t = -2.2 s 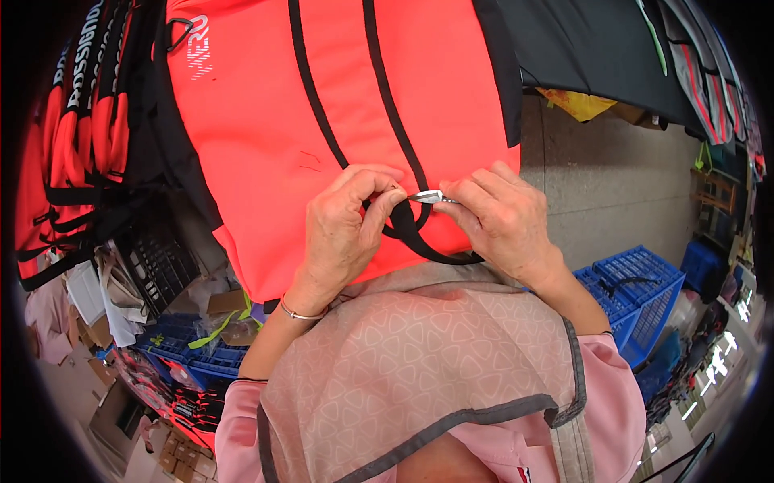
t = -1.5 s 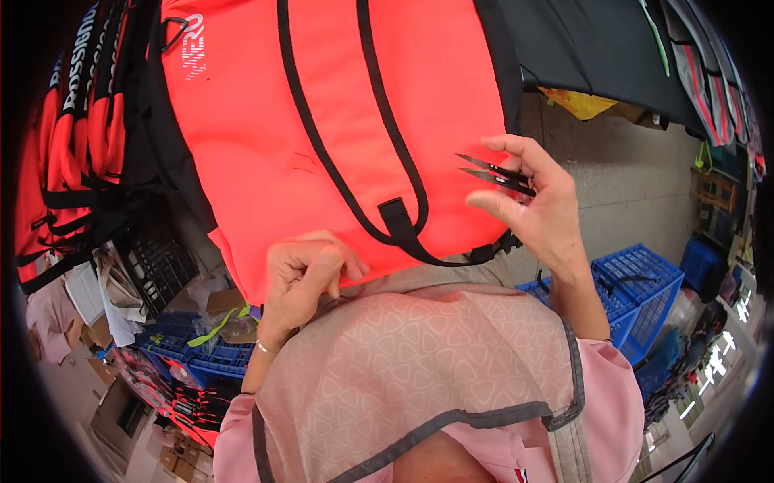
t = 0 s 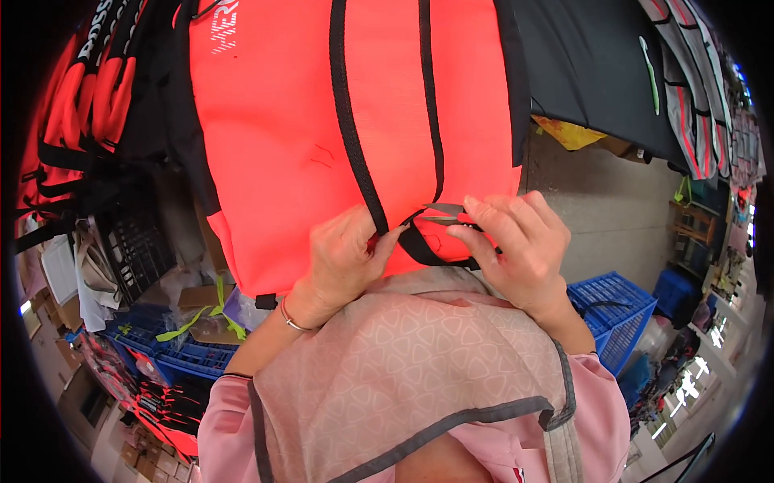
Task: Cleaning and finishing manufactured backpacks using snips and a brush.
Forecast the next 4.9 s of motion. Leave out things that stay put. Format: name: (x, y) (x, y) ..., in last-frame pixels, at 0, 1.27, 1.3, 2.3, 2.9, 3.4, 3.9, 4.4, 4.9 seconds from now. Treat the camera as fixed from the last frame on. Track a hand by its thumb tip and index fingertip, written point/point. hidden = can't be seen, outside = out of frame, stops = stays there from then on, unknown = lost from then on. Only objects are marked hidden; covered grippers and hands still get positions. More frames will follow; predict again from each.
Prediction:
neon red and black backpack: (357, 118) (351, 107) (352, 108) (354, 111) (355, 107) (356, 102) (356, 103) (352, 97) (337, 87)
black thread snips with orange cord: (455, 216) (491, 169) (492, 178) (461, 203) (484, 195) (452, 186) (444, 177) (540, 121) outside
left hand: (401, 228)/(399, 207) (373, 207)/(360, 232) (375, 208)/(361, 231) (371, 205)/(362, 229) (369, 195)/(366, 209) (373, 191)/(369, 196) (380, 199)/(382, 190) (421, 260)/(393, 254) (443, 206)/(451, 137)
right hand: (457, 227)/(472, 202) (462, 170)/(465, 140) (466, 184)/(473, 152) (461, 217)/(472, 193) (466, 205)/(485, 188) (441, 199)/(463, 178) (440, 190)/(463, 169) (515, 112)/(516, 107) outside

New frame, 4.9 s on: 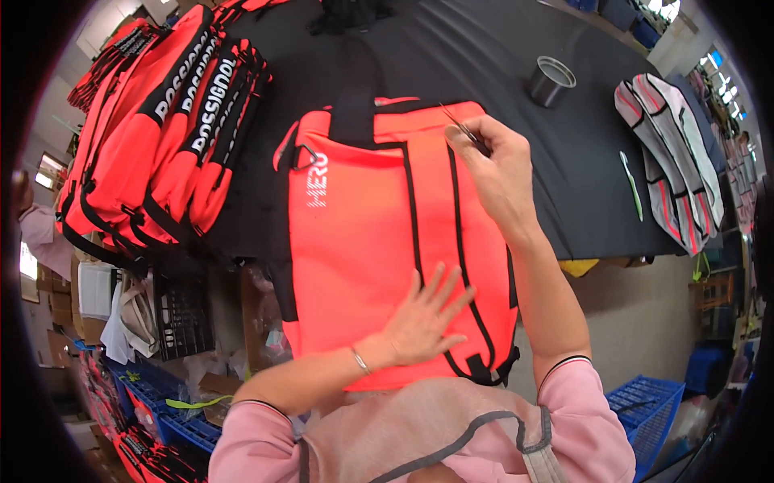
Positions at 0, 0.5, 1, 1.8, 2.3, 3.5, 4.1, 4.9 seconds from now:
neon red and black backpack: (393, 248) (397, 240) (399, 233) (403, 229) (402, 231) (403, 230) (401, 238) (396, 235)
black thread snips with orange cord: (468, 134) (418, 135) (401, 132) (397, 128) (399, 124) (413, 92) (382, 79) (400, 67)
left hand: (462, 336)/(470, 285) (368, 164)/(368, 144) (360, 161)/(359, 140) (357, 162)/(358, 132) (356, 164)/(358, 133) (360, 170)/(374, 141) (368, 195)/(389, 172) (326, 158)/(331, 149)
right hand: (448, 129)/(454, 141) (409, 136)/(417, 134) (391, 136)/(411, 129) (392, 131)/(405, 122) (394, 128)/(407, 120) (403, 94)/(413, 96) (370, 89)/(384, 92) (381, 75)/(384, 71)

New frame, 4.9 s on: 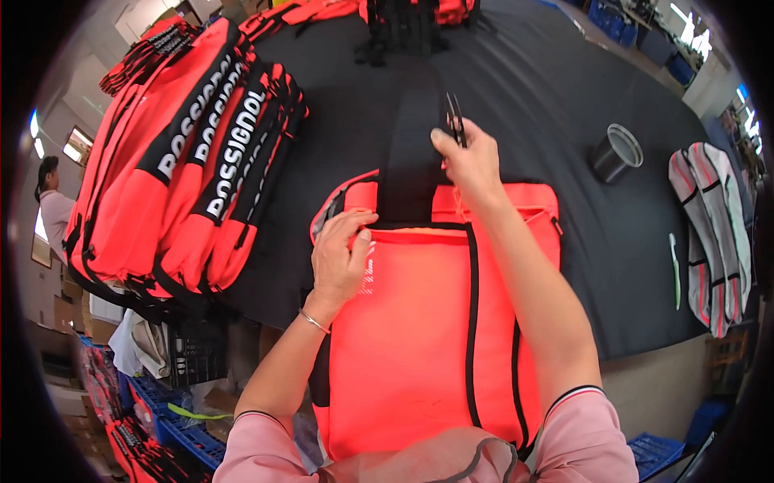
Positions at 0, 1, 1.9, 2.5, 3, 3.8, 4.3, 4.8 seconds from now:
neon red and black backpack: (433, 328) (426, 351) (438, 337) (435, 336) (432, 345) (425, 360) (439, 363) (437, 365)
black thread snips with orange cord: (457, 126) (489, 331) (468, 370) (482, 367) (494, 375) (472, 406) (467, 364) (446, 435)
left hand: (363, 231)/(369, 219) (450, 394)/(452, 364) (441, 377)/(440, 361) (442, 379)/(443, 364) (432, 407)/(435, 391) (400, 456)/(391, 418) (417, 445)/(430, 427) (410, 418)/(428, 421)
right hand: (435, 136)/(437, 128) (459, 338)/(466, 344) (472, 372)/(477, 363) (476, 373)/(482, 367) (485, 376)/(493, 369) (448, 420)/(457, 399) (444, 373)/(453, 364) (434, 441)/(438, 433)

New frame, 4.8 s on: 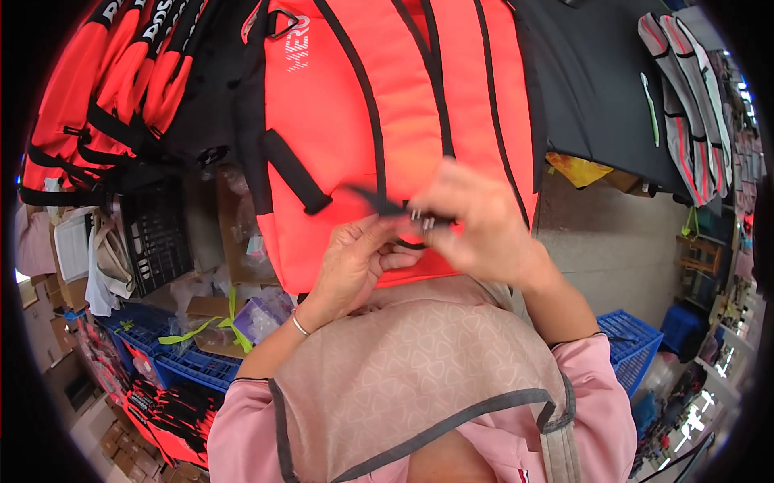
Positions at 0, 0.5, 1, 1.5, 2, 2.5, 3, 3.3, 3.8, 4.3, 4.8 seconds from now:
neon red and black backpack: (399, 127) (396, 128) (395, 128) (395, 126) (399, 128) (395, 126) (393, 114) (399, 116) (386, 117) (391, 124) (395, 118)
black thread snips with orange cord: (426, 219) (421, 146) (430, 152) (443, 141) (591, 324) (602, 314) (512, 3) outside (342, 32) (355, 21) (576, 3)
left hand: (378, 212)/(400, 217) (377, 209)/(396, 219) (378, 205)/(392, 217) (397, 216)/(413, 219) (404, 229)/(413, 233) (393, 244)/(398, 240) (382, 42)/outside (414, 140)/(403, 78) (258, 97)/(229, 77) (305, 209)/(268, 172) (283, 210)/(266, 178)
right hand: (412, 232)/(415, 214) (402, 166)/(414, 175) (408, 166)/(414, 163) (427, 149)/(431, 147) (611, 469)/(659, 448) (625, 434)/(652, 403) outside/(473, 3) outside/(404, 0) (334, 37)/(341, 26) (342, 28)/(347, 17) outside

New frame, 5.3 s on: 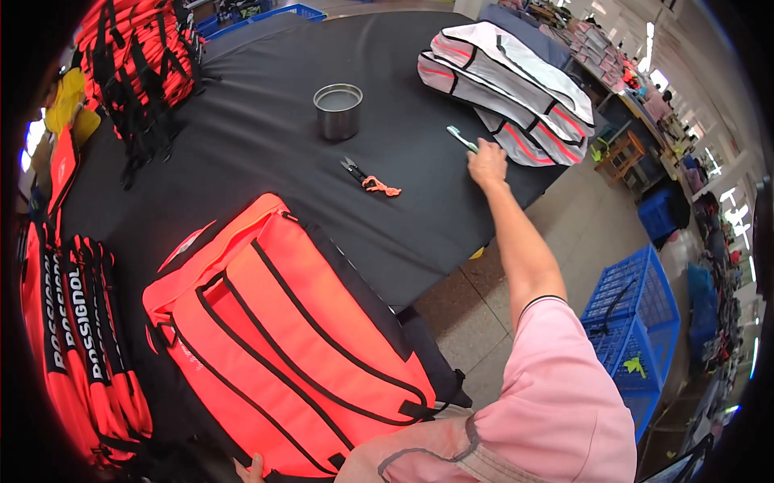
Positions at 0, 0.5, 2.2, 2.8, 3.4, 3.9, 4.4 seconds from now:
neon red and black backpack: (288, 341) (270, 351) (254, 347) (251, 346) (251, 345) (245, 350) (261, 355)
green and white toothbrush: (473, 147) (395, 136) (236, 259) (229, 263) (235, 263) (244, 254) (181, 281)
left hand: (259, 453)/(238, 439) (185, 385)/(166, 363) (314, 310)/(275, 271) (313, 307)/(276, 273) (311, 312)/(274, 277) (291, 310)/(270, 292) (237, 342)/(206, 317)
right hand: (472, 152)/(478, 143) (415, 147)/(414, 150) (275, 243)/(274, 238) (272, 244)/(270, 241) (280, 243)/(277, 240) (293, 234)/(291, 230) (232, 244)/(233, 239)

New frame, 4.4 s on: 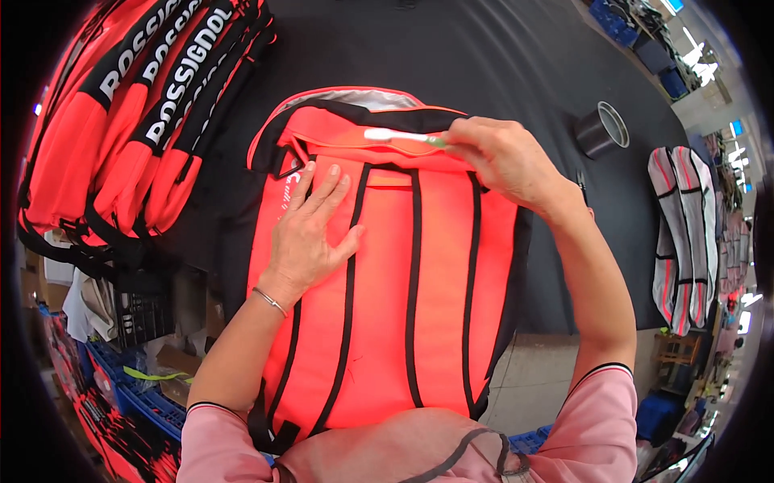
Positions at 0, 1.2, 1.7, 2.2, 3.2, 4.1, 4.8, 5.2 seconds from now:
neon red and black backpack: (385, 268) (364, 252) (364, 252) (355, 247) (366, 243) (360, 246) (377, 246) (396, 266)
green and white toothbrush: (418, 138) (355, 153) (349, 151) (369, 153) (397, 155) (351, 154) (425, 163) (473, 158)
left hand: (353, 228)/(345, 178) (360, 230)/(348, 182) (361, 231)/(349, 183) (360, 233)/(348, 186) (358, 234)/(350, 186) (363, 232)/(352, 185) (358, 235)/(351, 188) (328, 224)/(328, 181)
right hand: (462, 147)/(465, 142) (389, 158)/(393, 150) (386, 157)/(390, 149) (396, 158)/(395, 151) (434, 167)/(431, 158) (394, 162)/(391, 155) (456, 169)/(450, 165) (506, 174)/(498, 165)

